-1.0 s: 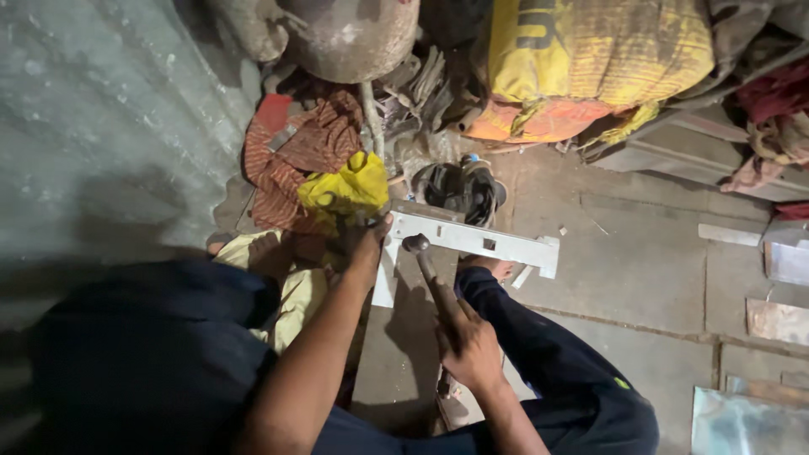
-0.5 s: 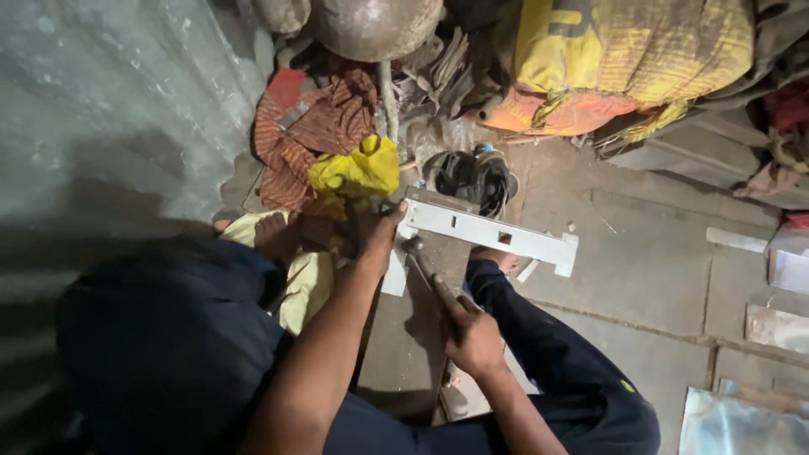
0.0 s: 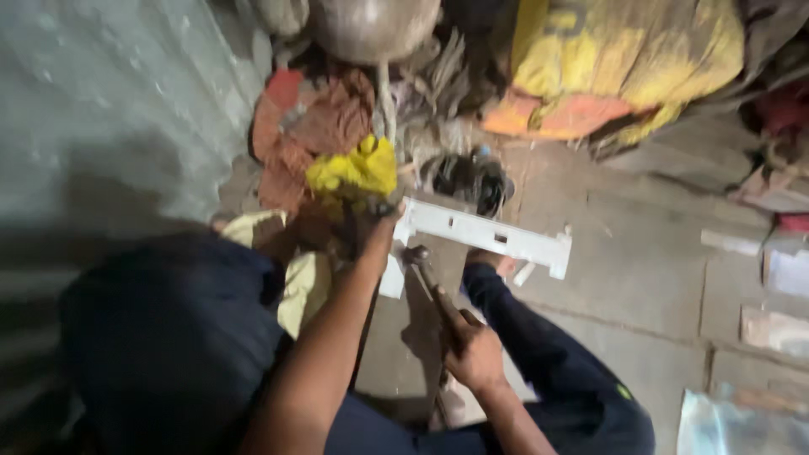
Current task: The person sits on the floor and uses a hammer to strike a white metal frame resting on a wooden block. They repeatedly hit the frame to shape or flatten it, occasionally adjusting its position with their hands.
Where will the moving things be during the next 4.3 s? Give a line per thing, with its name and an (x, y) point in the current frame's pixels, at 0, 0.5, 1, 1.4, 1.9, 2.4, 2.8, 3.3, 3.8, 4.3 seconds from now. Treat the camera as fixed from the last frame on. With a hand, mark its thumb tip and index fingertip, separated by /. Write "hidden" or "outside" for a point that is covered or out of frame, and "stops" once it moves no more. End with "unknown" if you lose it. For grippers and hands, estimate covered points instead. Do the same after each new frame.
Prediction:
ball-peen hammer with wooden handle: (441, 298) (449, 291) (536, 285) (487, 271) (568, 297) (591, 341) (645, 349) (463, 335) (522, 320) (501, 317)
white L-shaped metal frame: (478, 231) (466, 234) (390, 214) (392, 219) (495, 186) (626, 299) (699, 292) (456, 273) stops
left hand: (406, 203)/(384, 189) (389, 205)/(376, 196) (308, 195)/(311, 198) (310, 193)/(293, 187) (385, 176)/(397, 182) (480, 262)/(498, 281) (473, 248)/(464, 269) (459, 337)/(478, 316) (433, 325)/(448, 314) (436, 323)/(458, 309)
right hand: (446, 327)/(444, 286) (453, 322)/(453, 279) (521, 304)/(546, 266) (477, 294)/(485, 256) (549, 287)/(543, 266) (616, 330)/(592, 288) (642, 313)/(635, 290) (468, 310)/(460, 299) (514, 296)/(505, 300) (502, 295)/(500, 304)

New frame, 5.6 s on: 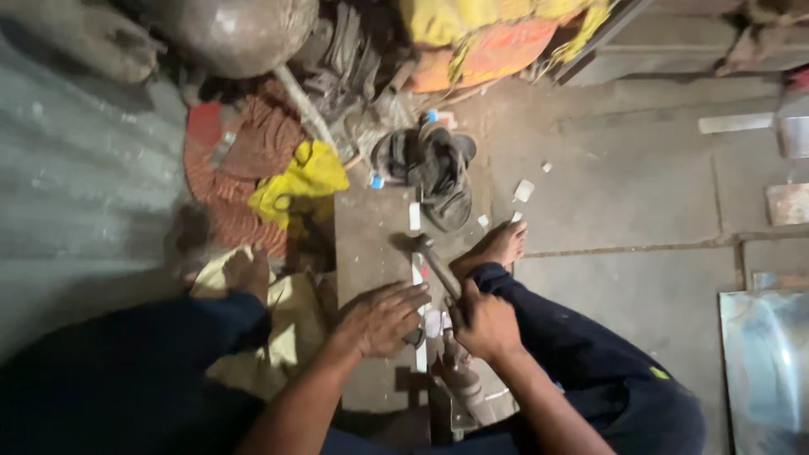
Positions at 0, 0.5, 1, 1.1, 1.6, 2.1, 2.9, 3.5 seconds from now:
ball-peen hammer with wooden handle: (450, 284) (456, 317) (458, 317) (474, 303) (461, 276) (449, 255) (448, 332) (427, 324)
white L-shaped metal frame: (411, 278) (409, 275) (412, 279) (414, 274) (412, 278) (410, 279) (417, 285) (389, 258)
left hand: (403, 336)/(422, 315) (403, 341)/(422, 313) (400, 337)/(424, 310) (399, 338)/(426, 310) (399, 339)/(427, 315) (401, 337)/(424, 314) (419, 341)/(435, 306) (415, 300)/(402, 303)
right hand: (457, 298)/(469, 293) (461, 298)/(452, 305) (462, 292)/(459, 294) (458, 294)/(457, 297) (449, 288)/(460, 282) (445, 273)/(460, 258) (438, 322)/(436, 310) (400, 325)/(419, 305)

